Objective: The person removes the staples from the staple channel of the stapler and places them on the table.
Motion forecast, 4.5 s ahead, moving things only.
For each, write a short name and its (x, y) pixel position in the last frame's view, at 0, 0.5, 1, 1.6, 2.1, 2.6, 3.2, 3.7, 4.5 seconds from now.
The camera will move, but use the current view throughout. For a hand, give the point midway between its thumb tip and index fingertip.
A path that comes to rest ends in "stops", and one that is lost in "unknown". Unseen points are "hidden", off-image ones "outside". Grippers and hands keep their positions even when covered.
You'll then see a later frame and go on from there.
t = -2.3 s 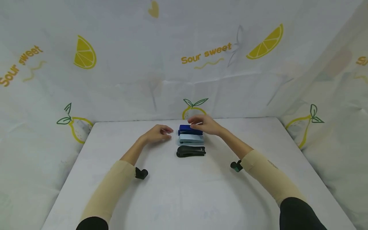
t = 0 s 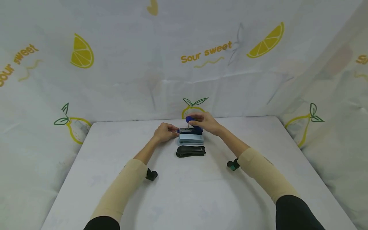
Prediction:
right hand: (193, 120) (201, 117) (219, 117) (225, 120) (226, 116) (209, 120) (195, 126) (191, 128) (190, 130)

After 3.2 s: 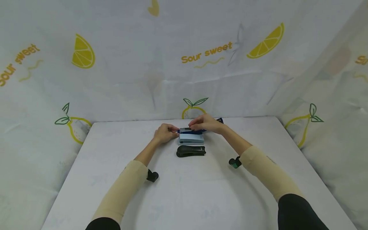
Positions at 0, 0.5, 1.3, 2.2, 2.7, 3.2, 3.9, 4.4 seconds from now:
short strip of staples: hidden hidden hidden hidden hidden (183, 130) (185, 126) (192, 120)
right hand: (195, 126) (191, 128) (191, 130) (191, 129) (190, 129) (189, 129) (191, 126) (199, 120)

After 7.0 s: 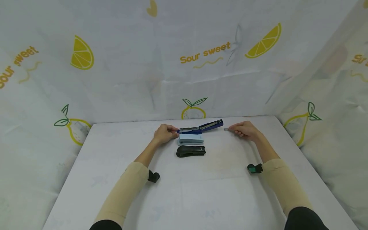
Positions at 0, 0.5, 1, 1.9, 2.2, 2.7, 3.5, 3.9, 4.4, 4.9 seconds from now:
left hand: (182, 133) (183, 133) (181, 133) (182, 141) stops
right hand: (236, 128) (236, 123) (227, 118) (200, 128) (192, 131) (184, 135) (182, 139) (182, 139) (182, 139) (188, 131)

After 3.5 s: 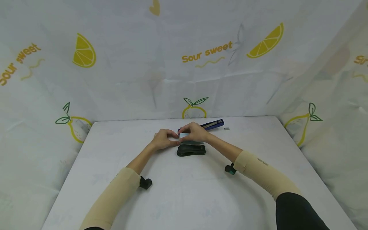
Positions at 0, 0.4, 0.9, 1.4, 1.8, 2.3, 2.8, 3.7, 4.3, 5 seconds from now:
light blue stapler: (187, 138) (188, 138) (187, 137) (192, 139) (194, 138) (196, 138) (199, 138) (199, 138) (197, 139) (193, 140)
right hand: (183, 138) (183, 138) (183, 138) (189, 130) (201, 126) (218, 125) (229, 130) (223, 128) (206, 133) (195, 138)

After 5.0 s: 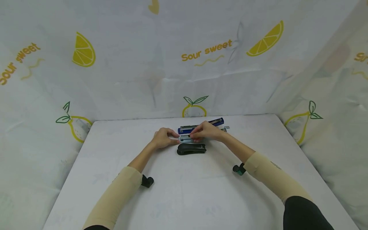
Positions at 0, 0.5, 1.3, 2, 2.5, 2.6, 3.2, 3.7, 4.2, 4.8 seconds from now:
longer strip of staples: hidden hidden hidden hidden (185, 135) (185, 135) (193, 127) (212, 120) (228, 122) (231, 133)
right hand: (196, 137) (194, 138) (193, 137) (191, 136) (192, 135) (193, 135) (201, 127) (221, 119) (237, 123) (239, 132)

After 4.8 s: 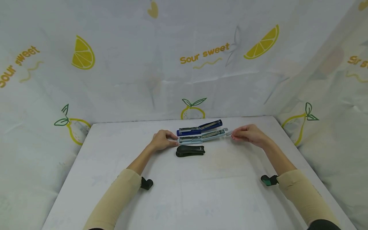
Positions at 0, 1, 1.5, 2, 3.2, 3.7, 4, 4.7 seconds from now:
left hand: (182, 142) (182, 142) (180, 142) (179, 147) (181, 153) stops
right hand: (238, 134) (238, 139) (239, 138) (232, 133) (191, 145) (181, 152) stops

